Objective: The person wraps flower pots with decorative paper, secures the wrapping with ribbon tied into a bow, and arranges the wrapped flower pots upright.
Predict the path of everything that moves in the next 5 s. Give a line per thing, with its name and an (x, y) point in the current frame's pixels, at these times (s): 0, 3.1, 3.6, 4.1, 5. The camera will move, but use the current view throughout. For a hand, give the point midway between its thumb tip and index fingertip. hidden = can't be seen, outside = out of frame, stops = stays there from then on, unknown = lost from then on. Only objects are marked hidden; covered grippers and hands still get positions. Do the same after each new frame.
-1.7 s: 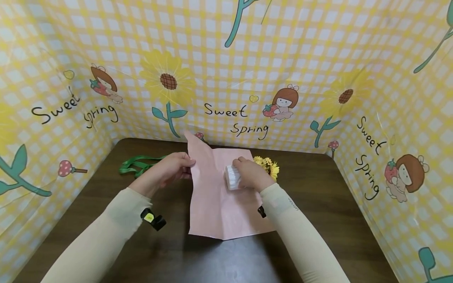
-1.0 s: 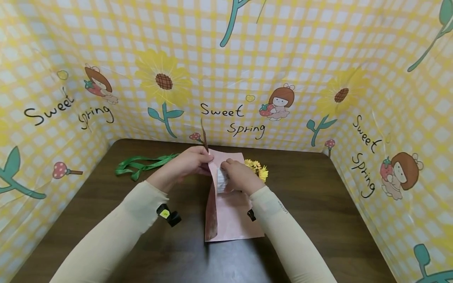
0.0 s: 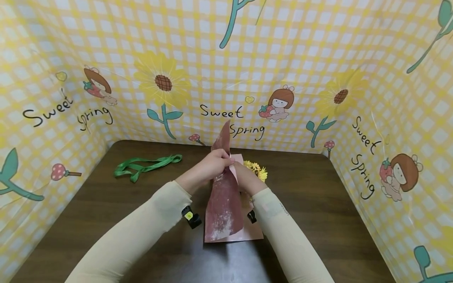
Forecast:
white pot with yellow flowers: (255, 171) hidden (256, 192) (257, 189) (258, 184)
left hand: (224, 161) (221, 171) (221, 177) stops

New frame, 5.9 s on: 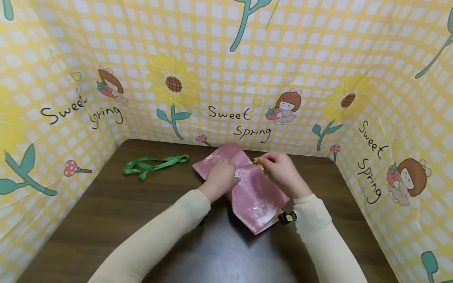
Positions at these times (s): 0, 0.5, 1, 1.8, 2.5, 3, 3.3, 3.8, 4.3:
pink wrapping paper: (243, 186) (237, 181) (235, 179) (234, 177) (233, 176) (230, 177) stops
white pot with yellow flowers: (258, 164) (252, 158) (248, 157) (237, 154) stops
left hand: (228, 176) (226, 175) (228, 179) (222, 184) (197, 174) (181, 182) (181, 185) (173, 184) (176, 180)
right hand: (251, 160) (231, 173) (233, 175) (228, 175) stops

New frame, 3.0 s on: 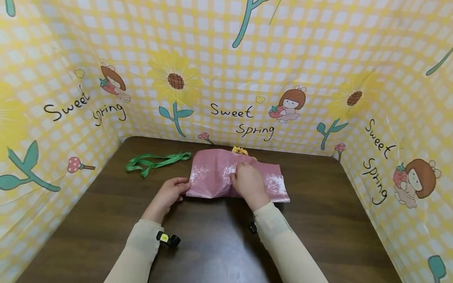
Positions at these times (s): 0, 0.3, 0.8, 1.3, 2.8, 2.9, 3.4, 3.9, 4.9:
pink wrapping paper: (232, 176) (231, 175) (231, 177) (231, 177) (239, 175) (240, 175) (243, 178) (245, 177) (241, 174)
left hand: (183, 180) (183, 183) (175, 182) (178, 178) (232, 182) stops
right hand: (227, 173) (228, 173) (228, 173) (227, 173) (240, 175) (247, 175) (276, 187) (283, 186) (234, 170)

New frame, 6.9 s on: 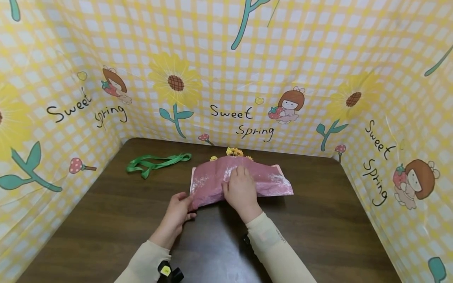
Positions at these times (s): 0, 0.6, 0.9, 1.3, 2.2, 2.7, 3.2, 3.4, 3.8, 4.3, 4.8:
left hand: (182, 193) (187, 198) (186, 196) (188, 194) (191, 192) (191, 193) (191, 189) (191, 189) (194, 185) (196, 184) (197, 182)

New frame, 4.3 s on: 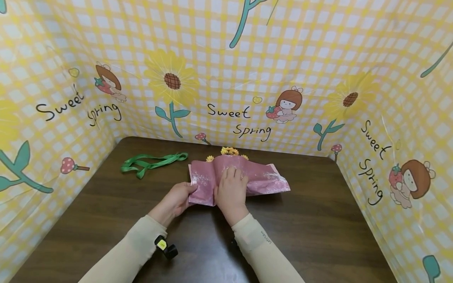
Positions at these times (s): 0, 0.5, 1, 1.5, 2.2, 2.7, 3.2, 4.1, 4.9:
pink wrapping paper: (236, 177) (237, 177) (234, 178) (232, 178) (230, 181) (232, 180) (231, 179) (230, 182) (231, 185)
white pot with yellow flowers: (229, 152) (229, 152) (228, 153) (227, 154) (222, 156) stops
left hand: (193, 184) (194, 182) (194, 180) (198, 179) (202, 180) (206, 179) (209, 177) (216, 176) (217, 184)

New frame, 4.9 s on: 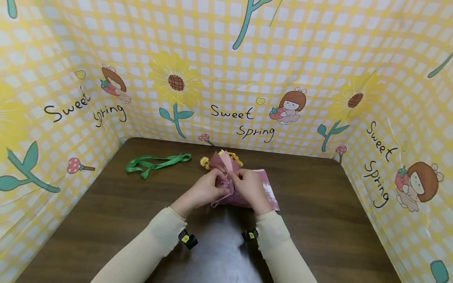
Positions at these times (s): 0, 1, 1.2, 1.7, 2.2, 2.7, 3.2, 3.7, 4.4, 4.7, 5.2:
pink wrapping paper: (234, 186) (234, 183) (234, 184) (237, 183) (237, 184) (237, 183) (240, 183) (240, 183) (244, 186) stops
white pot with yellow flowers: (224, 156) (215, 158) (215, 158) (215, 157) (216, 158) (216, 157) (217, 157) (216, 158) (220, 160) (222, 159) (224, 159)
left hand: (220, 184) (219, 178) (219, 178) (222, 179) (225, 177) (223, 177) (225, 178) stops
right hand: (225, 177) (228, 179) (228, 179) (231, 180) (229, 181) (233, 185) (217, 214) (211, 207) stops

